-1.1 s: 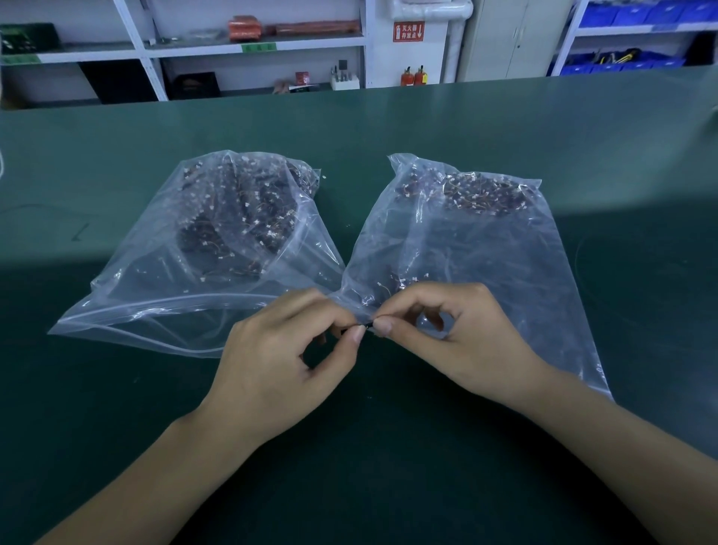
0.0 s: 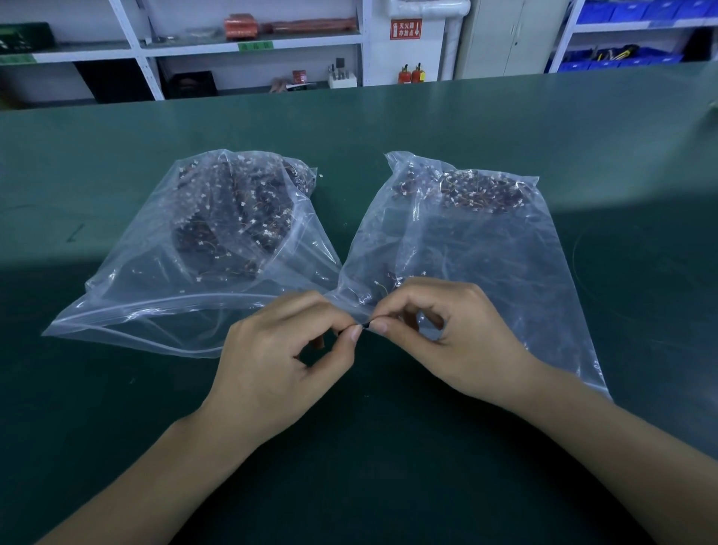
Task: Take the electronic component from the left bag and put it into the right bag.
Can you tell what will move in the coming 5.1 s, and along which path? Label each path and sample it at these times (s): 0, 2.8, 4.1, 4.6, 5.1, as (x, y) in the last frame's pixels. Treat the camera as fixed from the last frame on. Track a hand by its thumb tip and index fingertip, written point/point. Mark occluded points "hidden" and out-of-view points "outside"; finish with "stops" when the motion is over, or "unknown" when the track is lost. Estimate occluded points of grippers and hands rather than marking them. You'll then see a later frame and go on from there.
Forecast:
small black circuit board with wires: (366, 325) (387, 323) hidden hidden hidden
small black circuit board with wires: hidden (229, 300) (361, 311) (361, 315) (361, 328)
left hand: (348, 325)/(345, 340) (248, 283)/(250, 291) (346, 323)/(356, 294) (335, 310)/(332, 330) (341, 328)/(336, 347)
right hand: (376, 321)/(378, 324) (396, 315)/(388, 311) (385, 308)/(390, 326) (383, 312)/(386, 324) (377, 327)/(378, 332)

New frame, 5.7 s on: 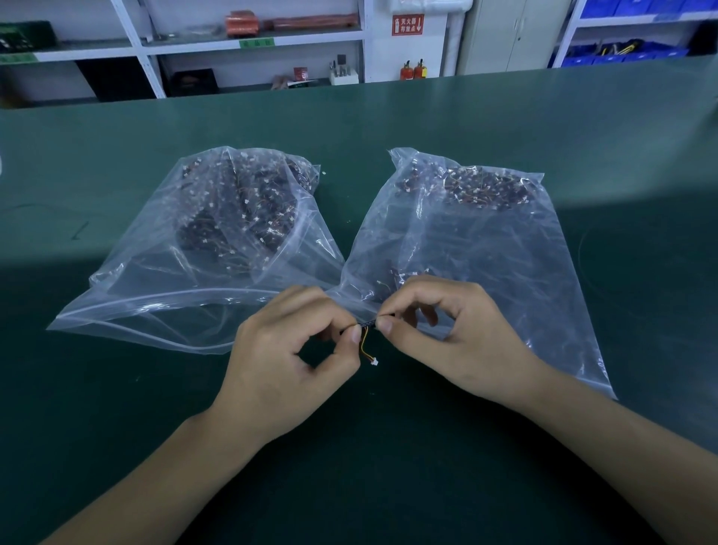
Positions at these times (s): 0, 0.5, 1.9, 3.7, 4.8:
small black circuit board with wires: (368, 325) (368, 312) (387, 313) hidden hidden
left hand: (348, 325)/(340, 343) (346, 312)/(351, 321) (346, 322)/(305, 359) (245, 293)/(242, 277) (362, 351)/(357, 349)
right hand: (383, 325)/(384, 331) (384, 318)/(384, 320) (412, 306)/(394, 302) (388, 328)/(387, 325) (391, 314)/(391, 315)

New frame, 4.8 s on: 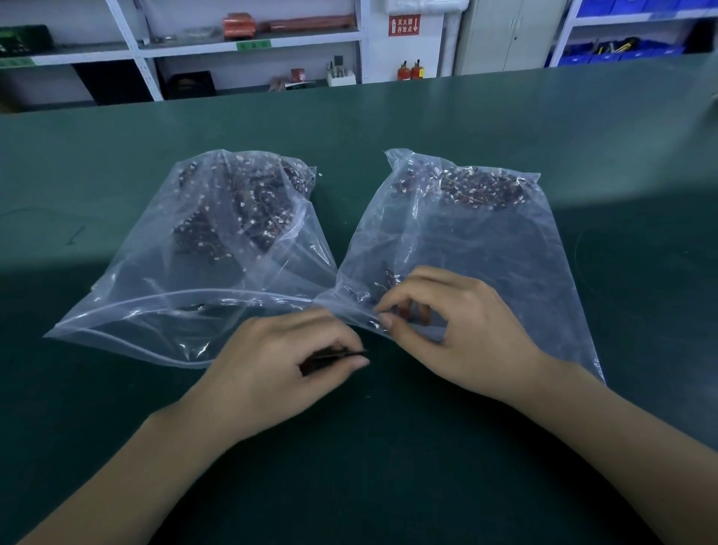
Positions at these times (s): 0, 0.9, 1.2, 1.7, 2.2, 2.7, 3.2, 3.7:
small black circuit board with wires: (334, 355) (360, 314) (381, 295) (371, 303) (372, 310) (372, 308) (366, 282) (388, 316)
left hand: (358, 353)/(353, 351) (370, 313)/(363, 306) (369, 288)/(343, 282) (355, 308)/(361, 324) (359, 317)/(358, 334) (357, 315)/(356, 334) (336, 285)/(341, 290) (352, 305)/(352, 308)
right hand: (387, 316)/(387, 316) (380, 315)/(382, 330) (393, 295)/(393, 307) (387, 305)/(385, 314) (383, 310)/(383, 323) (382, 310)/(382, 321) (382, 324)/(382, 309) (413, 297)/(397, 292)

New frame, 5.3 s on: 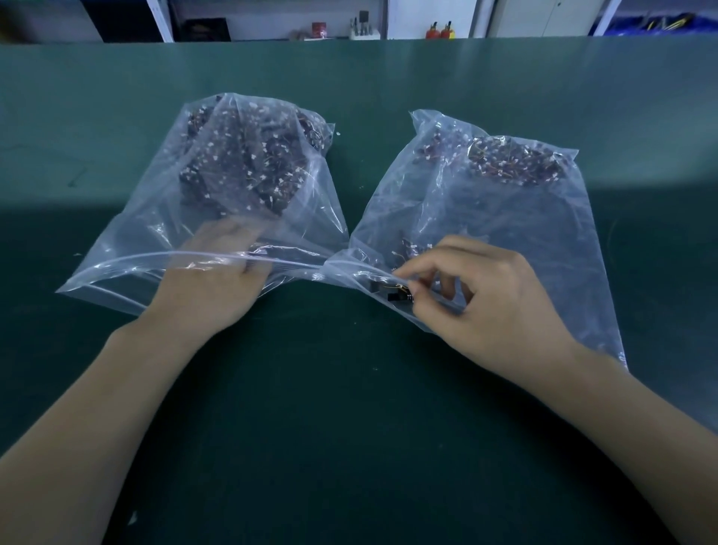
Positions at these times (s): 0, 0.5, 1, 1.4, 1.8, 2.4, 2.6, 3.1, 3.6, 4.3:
small black circuit board with wires: hidden hidden (266, 258) (266, 266) (344, 273) (399, 298) (397, 292) (380, 280) (388, 281) (389, 282)
right hand: (418, 286)/(402, 282) (418, 286)/(403, 281) (416, 289)/(401, 282) (418, 288)/(404, 280) (410, 290)/(398, 261) (407, 262)/(415, 314) (397, 279)/(426, 316) (413, 265)/(402, 281) (404, 282)/(404, 293) (404, 280)/(405, 293)

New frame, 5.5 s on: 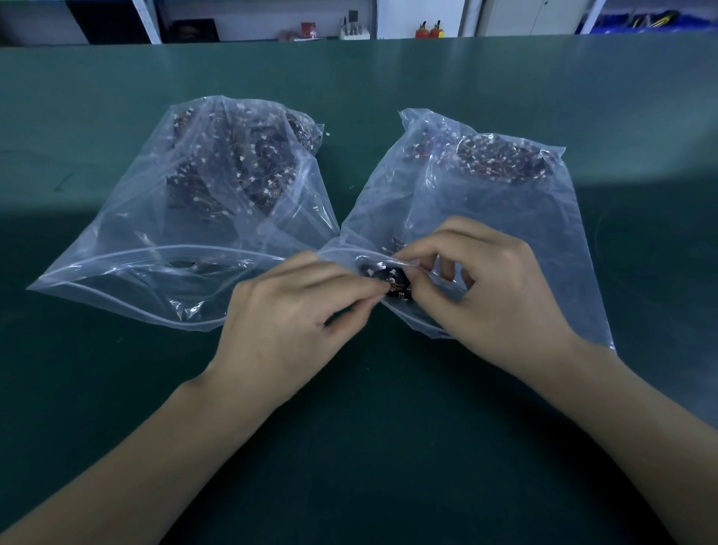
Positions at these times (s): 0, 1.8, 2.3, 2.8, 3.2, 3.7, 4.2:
small black circuit board with wires: hidden hidden (234, 281) (244, 267) (358, 295) (382, 276) (378, 269)
right hand: (415, 270)/(401, 265) (403, 289)/(393, 284) (404, 290)/(392, 285) (401, 293)/(391, 287) (390, 276)/(388, 295) (394, 273)/(393, 288) (395, 265)/(394, 282)

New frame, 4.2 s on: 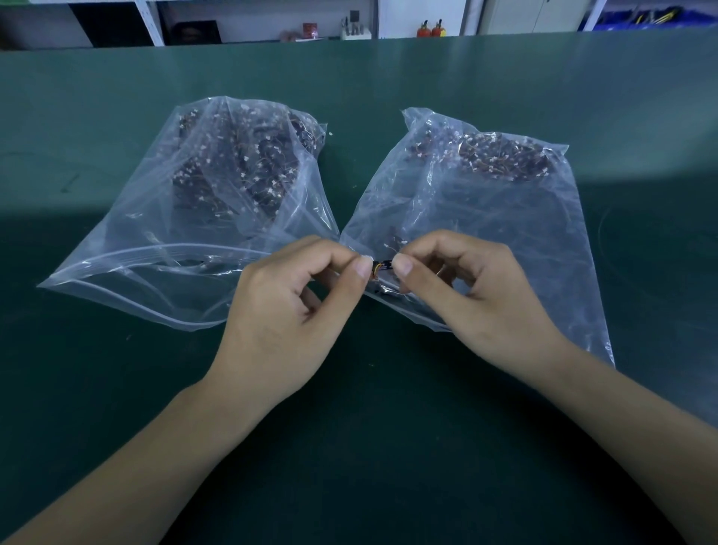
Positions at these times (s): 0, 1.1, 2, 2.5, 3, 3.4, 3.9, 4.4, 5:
small black circuit board with wires: (383, 265) (383, 273) (379, 254) (401, 277) hidden hidden hidden hidden hidden
left hand: (360, 260)/(362, 282) (365, 271)/(363, 296) (347, 253)/(357, 253) (376, 278)/(387, 276) (359, 272)/(303, 316) (242, 241)/(220, 280) unknown
right hand: (399, 262)/(398, 279) (397, 270)/(399, 289) (421, 288)/(405, 273) (421, 265)/(408, 257) (403, 292)/(393, 274) (408, 289)/(391, 281) (403, 288)/(389, 281) (400, 293)/(387, 284) (402, 296)/(390, 283)

